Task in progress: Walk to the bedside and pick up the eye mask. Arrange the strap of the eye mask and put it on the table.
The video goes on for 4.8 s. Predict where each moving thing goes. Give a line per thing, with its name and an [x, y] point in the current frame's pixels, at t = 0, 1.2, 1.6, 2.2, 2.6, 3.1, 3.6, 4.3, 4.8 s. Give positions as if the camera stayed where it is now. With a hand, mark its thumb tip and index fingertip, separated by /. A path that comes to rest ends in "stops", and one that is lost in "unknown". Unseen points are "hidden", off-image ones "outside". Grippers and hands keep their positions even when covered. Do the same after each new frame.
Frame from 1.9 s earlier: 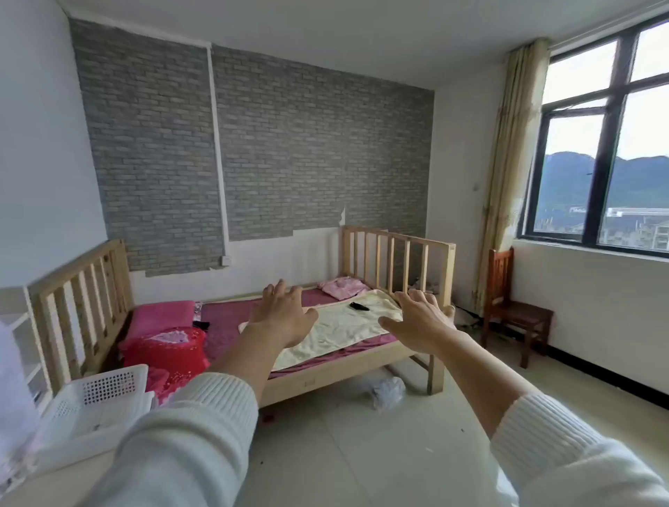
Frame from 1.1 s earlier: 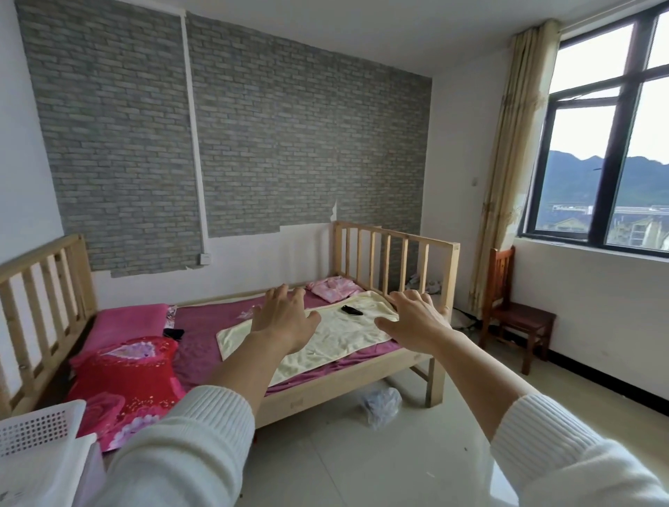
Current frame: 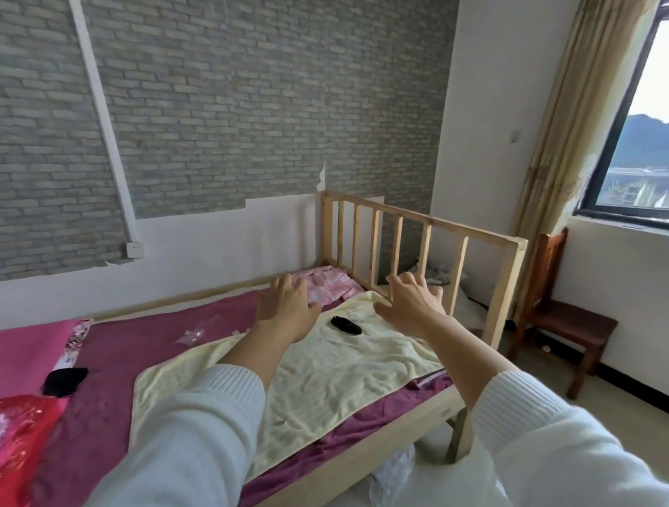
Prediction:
pink eye mask with black lining and strap: [346, 325] [346, 325] [346, 325] [347, 314] [353, 294] [342, 285] [289, 285] [277, 280] [293, 258]
left hand: [315, 301]/[303, 285] [342, 315]/[337, 316] [342, 331]/[337, 334] [344, 320]/[343, 316] [343, 294]/[347, 293] [336, 285]/[334, 285] [281, 285]/[282, 289] [268, 278]/[276, 278] [285, 273]/[284, 273]
right hand: [373, 303]/[386, 280] [370, 312]/[375, 309] [357, 328]/[358, 326] [363, 310]/[362, 312] [362, 288]/[362, 287] [351, 264]/[346, 263] [310, 297]/[316, 302] [288, 294]/[294, 287] [293, 269]/[291, 272]

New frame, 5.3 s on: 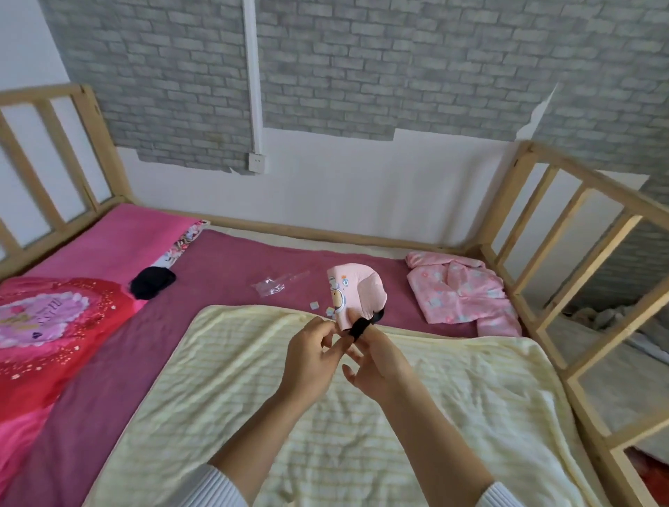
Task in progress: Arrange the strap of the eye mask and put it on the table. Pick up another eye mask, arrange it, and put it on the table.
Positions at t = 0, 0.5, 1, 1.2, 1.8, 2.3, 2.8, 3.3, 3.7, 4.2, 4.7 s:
pink eye mask with black lining and strap: [355, 294] [201, 356] outside outside outside outside outside outside stops
left hand: [349, 334]/[346, 338] [165, 389]/[169, 389] outside outside unknown
right hand: [347, 318]/[341, 321] [211, 381]/[204, 395] outside outside outside outside outside outside [27, 338]/[23, 345] [125, 305]/[130, 305] [143, 294]/[142, 299]

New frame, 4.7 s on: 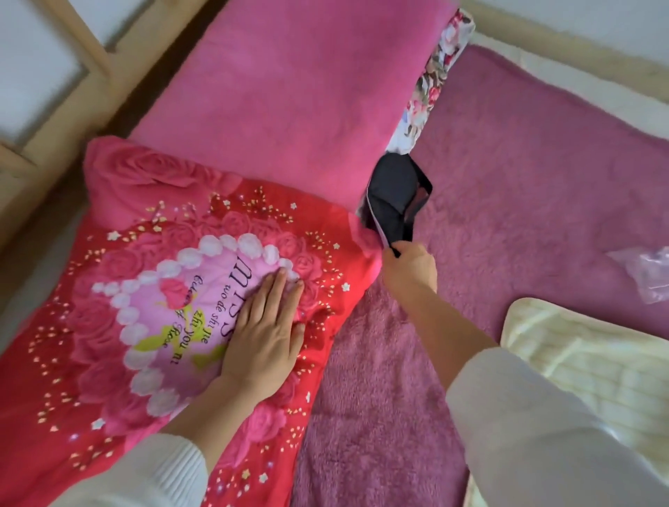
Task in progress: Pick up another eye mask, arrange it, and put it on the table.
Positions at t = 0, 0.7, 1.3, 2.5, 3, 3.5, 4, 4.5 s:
purple eye mask with black lining and strap: [395, 199] outside hidden hidden hidden hidden hidden hidden

